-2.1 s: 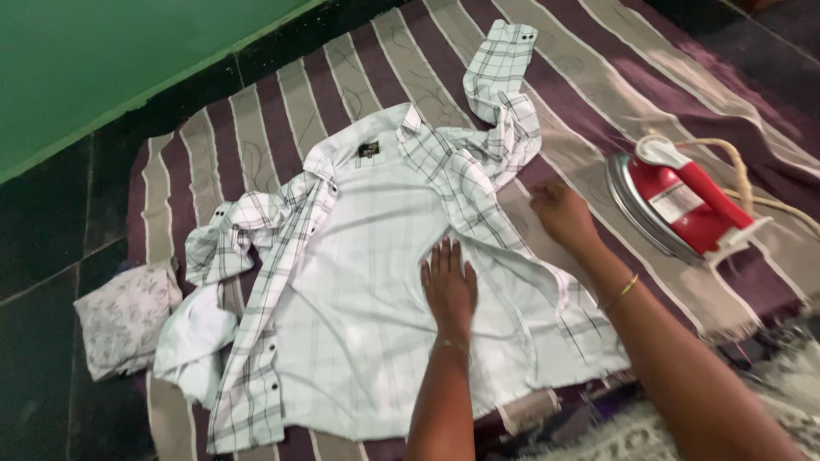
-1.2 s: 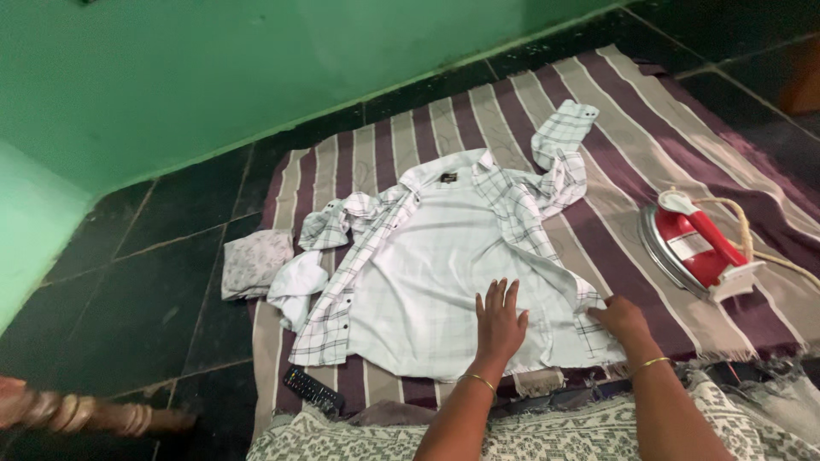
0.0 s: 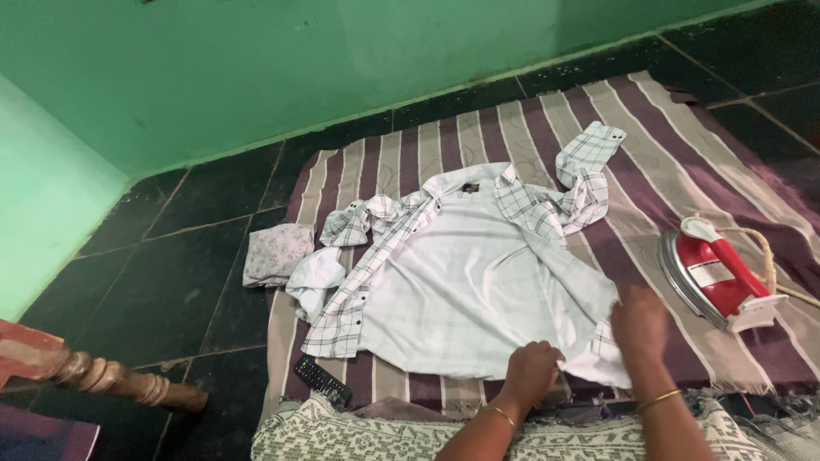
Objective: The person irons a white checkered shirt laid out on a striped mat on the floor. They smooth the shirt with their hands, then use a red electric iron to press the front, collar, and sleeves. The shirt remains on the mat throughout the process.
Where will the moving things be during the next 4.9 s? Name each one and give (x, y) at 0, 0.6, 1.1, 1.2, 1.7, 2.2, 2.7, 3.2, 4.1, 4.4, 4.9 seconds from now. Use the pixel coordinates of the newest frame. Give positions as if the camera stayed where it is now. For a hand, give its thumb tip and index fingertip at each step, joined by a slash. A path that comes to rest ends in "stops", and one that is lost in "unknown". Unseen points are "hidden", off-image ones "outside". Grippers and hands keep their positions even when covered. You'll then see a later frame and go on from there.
white checkered shirt: (461, 269) (461, 272) (465, 271) (464, 271) (467, 271) (460, 277) (453, 282) (449, 285) (441, 280) (439, 274) (445, 268)
left hand: (555, 370)/(561, 361) (551, 359)/(542, 343) (512, 359)/(517, 358) (513, 356)/(517, 355) (441, 352)/(446, 354) (441, 364)/(447, 363) (408, 366)/(412, 374) (397, 353)/(401, 357) (326, 324)/(331, 322) (336, 322)/(338, 322) (333, 317)/(335, 307)
right hand: (614, 301)/(627, 289) (555, 366)/(546, 353) (541, 371)/(540, 357) (528, 372)/(527, 356) (532, 383)/(530, 374) (457, 386)/(460, 376) (459, 406)/(447, 385) (402, 367)/(407, 360) (390, 393)/(391, 391) stops

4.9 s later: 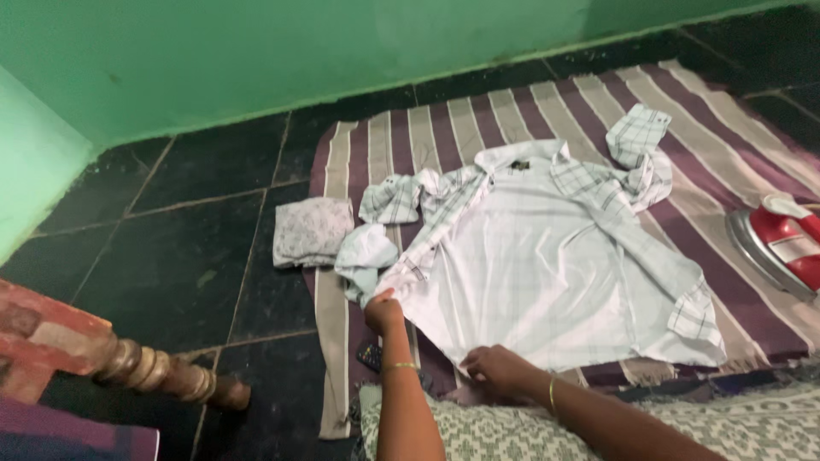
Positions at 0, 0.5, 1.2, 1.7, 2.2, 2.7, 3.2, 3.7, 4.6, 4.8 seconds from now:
white checkered shirt: (525, 251) (520, 262) (516, 262) (517, 260) (512, 262) (515, 261) (505, 261) (487, 267) (485, 268) (492, 265)
left hand: (391, 301)/(392, 291) (364, 326)/(360, 329) (395, 299)/(371, 282) (472, 305)/(453, 281) (675, 342)/(638, 294) (655, 306)/(638, 284) (628, 283)/(624, 278) (578, 309)/(577, 310) (599, 306)/(586, 306) (600, 306)/(588, 304)
right hand: (479, 384)/(476, 379) (485, 370)/(482, 366) (628, 335)/(617, 314) (680, 296)/(701, 281) (673, 311)/(690, 304) (686, 282)/(680, 274) (678, 289)/(673, 286) (670, 280)/(664, 276) (641, 221)/(644, 224) (643, 222)/(639, 229)

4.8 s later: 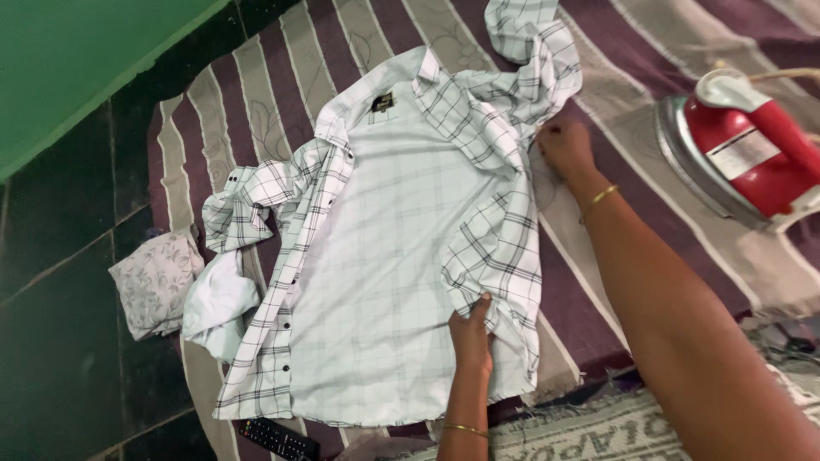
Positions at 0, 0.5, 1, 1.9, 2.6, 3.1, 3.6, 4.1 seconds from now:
white checkered shirt: (384, 243) (397, 250) (412, 246) (408, 236) (401, 242) stops
left hand: (488, 297)/(481, 288) (570, 310)/(537, 284) (673, 355)/(638, 300) (555, 308)/(559, 289) (552, 317)/(532, 283) (553, 324)/(523, 288) (528, 319)/(506, 283) (549, 320)/(528, 287)
right hand: (541, 133)/(541, 142) (633, 215)/(623, 208) (685, 213)/(678, 201) (669, 206)/(661, 193) (576, 218)/(570, 208) (498, 302)/(491, 292) (481, 317)/(483, 303) (511, 323)/(504, 307)

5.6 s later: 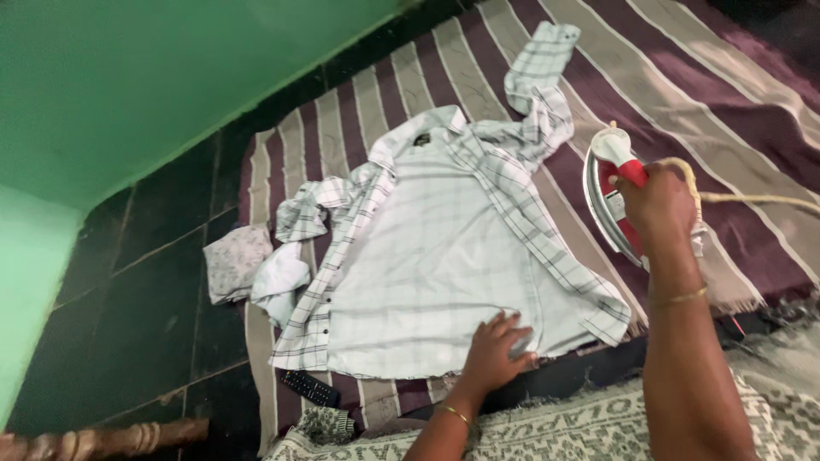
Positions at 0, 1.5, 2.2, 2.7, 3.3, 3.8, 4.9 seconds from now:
red electric iron: (630, 199) (475, 273) (464, 258) (490, 299) (490, 314) (485, 259) (483, 270)
left hand: (533, 357)/(528, 334) (418, 317)/(402, 299) (416, 321)/(400, 304) (432, 324)/(414, 302) (430, 329)/(418, 309) (431, 334)/(420, 313) (537, 367)/(539, 367)
right hand: (611, 183)/(637, 178) (451, 242)/(473, 257) (447, 222)/(471, 243) (473, 265)/(497, 288) (474, 282)/(496, 300) (469, 227)/(492, 246) (463, 238)/(480, 261)

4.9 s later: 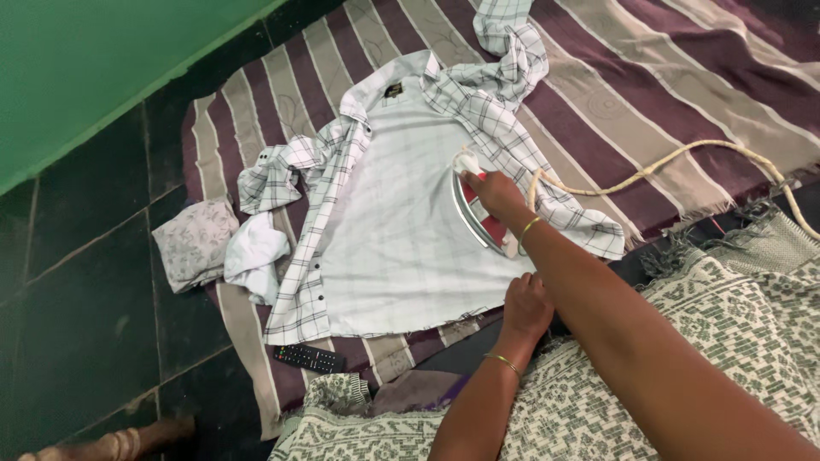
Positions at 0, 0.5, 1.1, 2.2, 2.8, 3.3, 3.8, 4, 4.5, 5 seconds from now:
red electric iron: (487, 205) (494, 245) (481, 280) (463, 280) (460, 242) (466, 195) (475, 213) (486, 245) (495, 268) (483, 252)
left hand: (548, 292)/(550, 292) (434, 293)/(427, 283) (351, 312)/(337, 313) (394, 299)/(371, 281) (418, 274)/(393, 250) (406, 279)/(382, 263) (403, 281)/(381, 265) (406, 278)/(381, 261) (417, 279)/(391, 256) (425, 279)/(403, 254)
right hand: (465, 173)/(481, 198) (474, 211)/(495, 228) (457, 267)/(477, 264) (436, 250)/(458, 259) (436, 209)/(459, 225) (446, 159)/(470, 177) (454, 178)/(472, 207) (465, 210)/(485, 236) (477, 240)/(495, 244) (465, 215)/(488, 234)

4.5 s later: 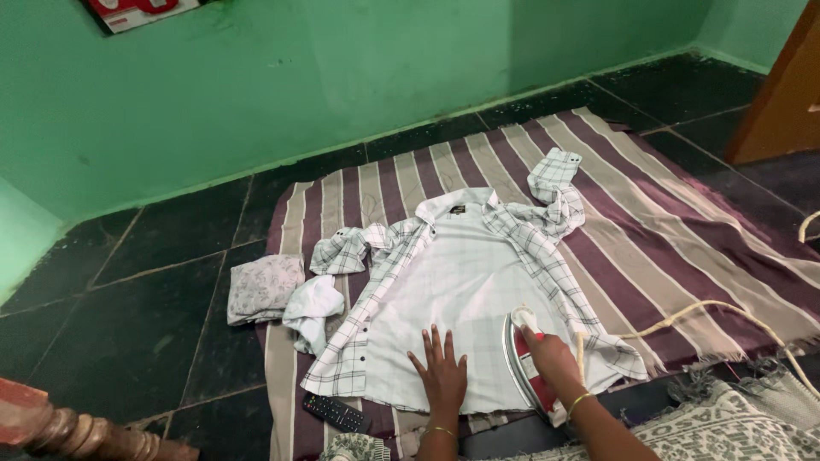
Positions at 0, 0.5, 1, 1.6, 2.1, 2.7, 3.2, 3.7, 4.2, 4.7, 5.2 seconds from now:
red electric iron: (538, 365) (531, 346) (529, 315) (534, 323) (539, 353) (524, 364) (516, 337) (512, 319) (514, 353) (513, 368) (516, 354)
left hand: (465, 358)/(446, 331) (473, 360)/(456, 332) (471, 362)/(455, 339) (469, 371)/(455, 346) (461, 358)/(442, 331) (446, 363)/(421, 346) (451, 371)/(428, 351) (448, 368)/(426, 348) (444, 371)/(423, 353) (440, 367)/(416, 351) (454, 374)/(435, 351)
right hand: (526, 334)/(538, 344) (522, 307)/(536, 331) (521, 277)/(532, 305) (523, 285)/(533, 314) (522, 319)/(537, 336) (504, 343)/(520, 349) (502, 304)/(509, 328) (497, 286)/(508, 307) (495, 326)/(512, 338) (489, 351)/(505, 354) (496, 319)/(505, 338)

